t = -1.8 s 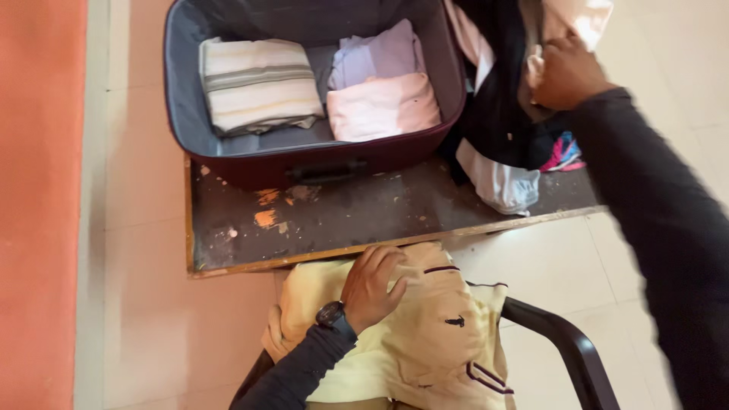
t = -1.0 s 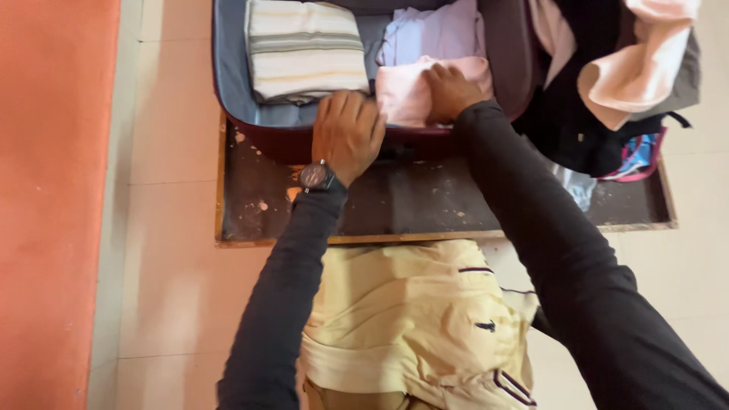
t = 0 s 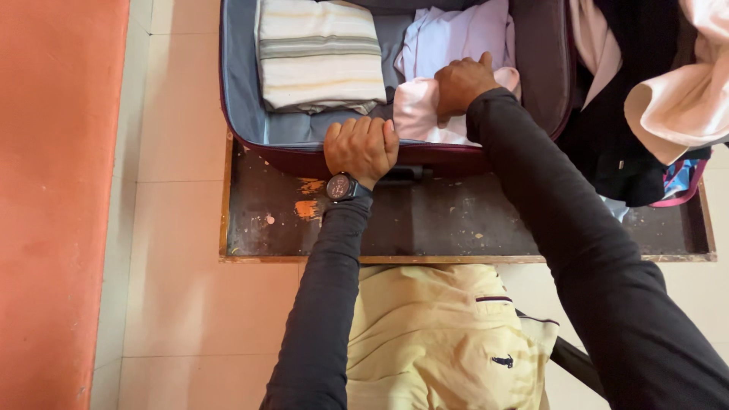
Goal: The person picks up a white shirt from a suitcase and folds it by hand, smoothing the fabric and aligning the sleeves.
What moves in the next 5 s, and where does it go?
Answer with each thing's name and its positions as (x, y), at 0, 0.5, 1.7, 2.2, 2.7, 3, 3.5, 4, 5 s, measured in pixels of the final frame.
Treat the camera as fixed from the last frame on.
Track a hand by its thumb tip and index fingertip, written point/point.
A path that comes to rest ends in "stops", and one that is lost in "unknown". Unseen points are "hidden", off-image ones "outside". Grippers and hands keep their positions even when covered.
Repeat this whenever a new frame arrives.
pale pinkish-white button-up shirt: (451, 107) (459, 71) (447, 273) (438, 274) (409, 260) (410, 261) (369, 260) (389, 248) (350, 303)
left hand: (390, 119)/(379, 139) (384, 121)/(373, 136) (411, 260)/(391, 230) (339, 248)/(330, 213) (397, 283)/(381, 242) (382, 266)/(373, 244) (193, 222)/(151, 221) (335, 239)/(314, 198) (424, 279)/(456, 271)
right hand: (446, 124)/(443, 89) (488, 71)/(516, 56) (413, 309)/(424, 246) (535, 256)/(537, 246) (462, 255)/(484, 223) (454, 283)/(455, 241) (508, 241)/(526, 205) (592, 219)/(607, 221) (475, 281)/(485, 256)

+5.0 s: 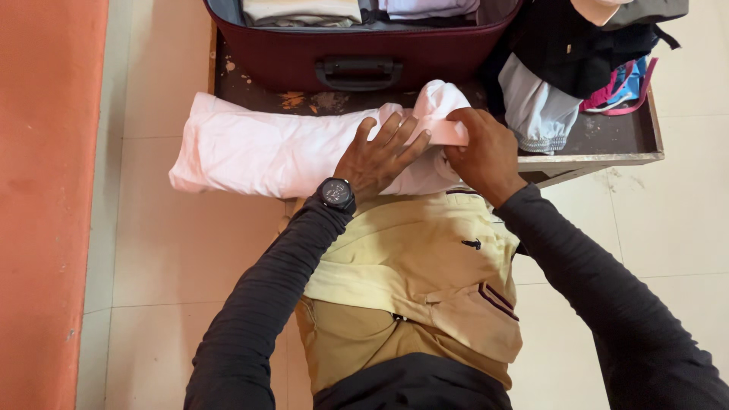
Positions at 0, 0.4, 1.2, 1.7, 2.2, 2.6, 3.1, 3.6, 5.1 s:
pale pinkish-white button-up shirt: (330, 150) (332, 149) (360, 157) (459, 138) (424, 170) (416, 163) (397, 140) (386, 139) (385, 146)
left hand: (399, 153)/(425, 129) (395, 157)/(415, 129) (326, 166)/(296, 132) (436, 150)/(418, 167) (440, 205)/(423, 199) (319, 139)/(289, 125) (245, 136)/(231, 120) (349, 127)/(347, 120) (393, 165)/(391, 168)
right hand: (444, 145)/(450, 116) (444, 144)/(448, 119) (452, 156)/(440, 134) (550, 42)/(539, 15) (360, 40)/(377, 18) (468, 162)/(485, 149) (464, 123)/(469, 90) (455, 174)/(460, 141) outside

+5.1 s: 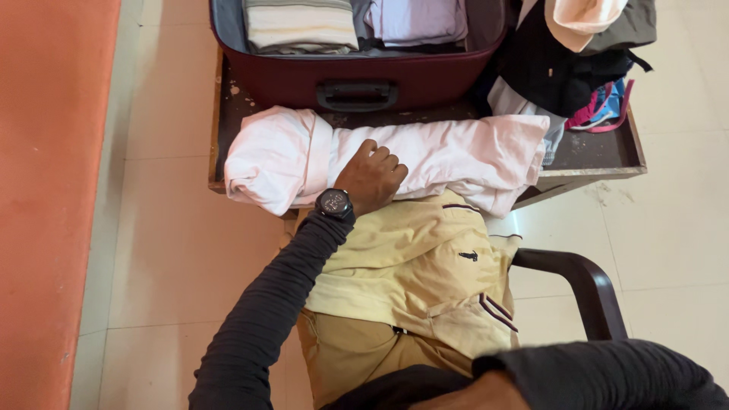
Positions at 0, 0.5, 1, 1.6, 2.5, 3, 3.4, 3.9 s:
pale pinkish-white button-up shirt: (385, 155) (385, 155) (387, 163) (363, 155) (369, 160) (371, 154) stops
left hand: (392, 175)/(390, 177) (390, 174)/(389, 177) (362, 176)/(331, 138) (178, 134)/(154, 120) (309, 153)/(304, 141) (320, 149)/(303, 123) (273, 138)/(253, 120) (263, 122)/(232, 120)
right hand: outside outside (459, 175)/(461, 158) (485, 148)/(495, 140) (462, 162)/(477, 127) (517, 110)/(516, 109) (523, 102)/(527, 109) (518, 112)/(507, 119)

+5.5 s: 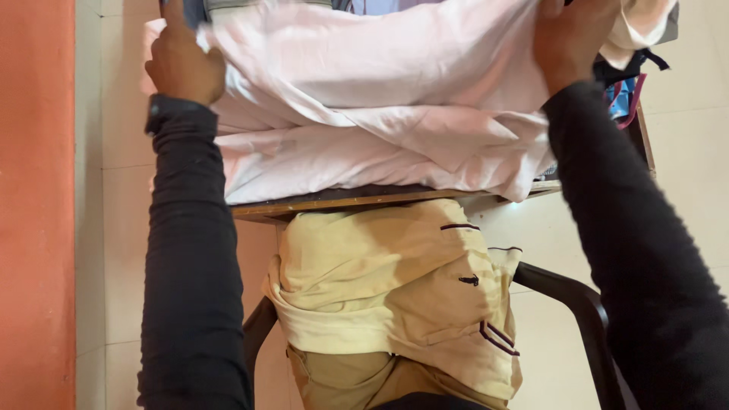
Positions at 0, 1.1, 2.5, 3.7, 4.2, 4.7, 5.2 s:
pale pinkish-white button-up shirt: (370, 108) (368, 137) (368, 160) (377, 174) (374, 165) (372, 170) (370, 176)
left hand: (199, 38)/outside (328, 204)/(330, 186) (287, 190)/(269, 180) (313, 149)/(345, 133) (376, 220)/(351, 232) (345, 200)/(380, 191) (341, 180)/(376, 172)
right hand: (545, 6)/(554, 2) (458, 152)/(462, 141) (474, 155)/(481, 152) (417, 234)/(414, 199) (388, 296)/(392, 286) (397, 240)/(390, 212) (419, 213)/(437, 209)

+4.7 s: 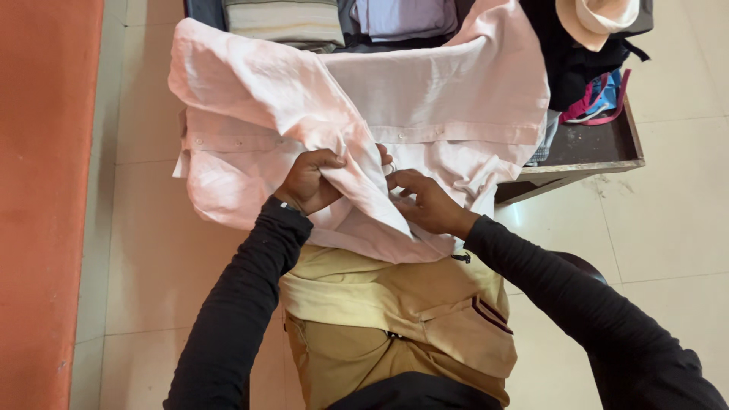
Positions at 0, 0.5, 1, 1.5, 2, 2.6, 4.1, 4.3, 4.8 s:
left hand: (339, 160)/(371, 154) (335, 139)/(368, 137) (372, 154)/(375, 143) (379, 166)/(380, 141) (375, 153)/(376, 145) (397, 163)/(375, 167) (385, 166)/(386, 165) (389, 169)/(390, 170) (394, 177)/(391, 171)
right hand: (389, 207)/(382, 181) (407, 175)/(424, 170) (416, 175)/(419, 167) (429, 156)/(440, 140) (423, 183)/(424, 174) (408, 171)/(411, 162) (404, 185)/(404, 170) (403, 175)/(405, 170) (403, 185)/(404, 179)

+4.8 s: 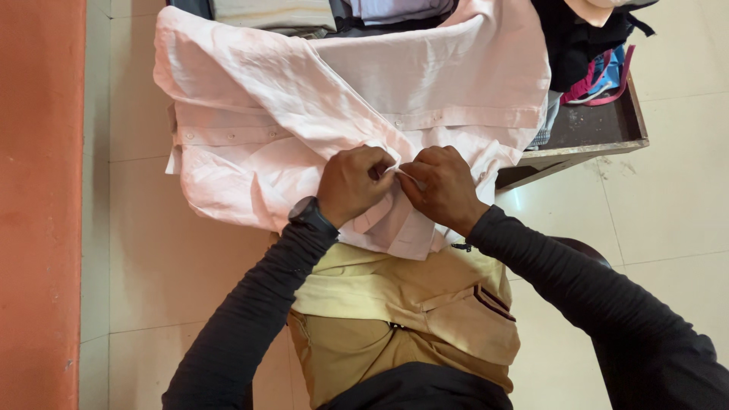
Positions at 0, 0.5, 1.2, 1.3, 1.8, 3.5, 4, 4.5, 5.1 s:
left hand: (391, 171)/(389, 164) (386, 172)/(383, 168) (389, 163)/(385, 163) (390, 164)/(388, 164) (392, 166)/(395, 166) (288, 100)/(271, 91) (373, 184)/(386, 160) (393, 157)/(372, 142) (380, 168)/(363, 172)
right hand: (401, 179)/(402, 172) (400, 176)/(402, 170) (398, 170)/(405, 165) (399, 170)/(406, 165) (404, 175)/(407, 169) (515, 9)/(509, 4) (423, 210)/(415, 195) (398, 170)/(405, 171) (401, 161)/(399, 175)

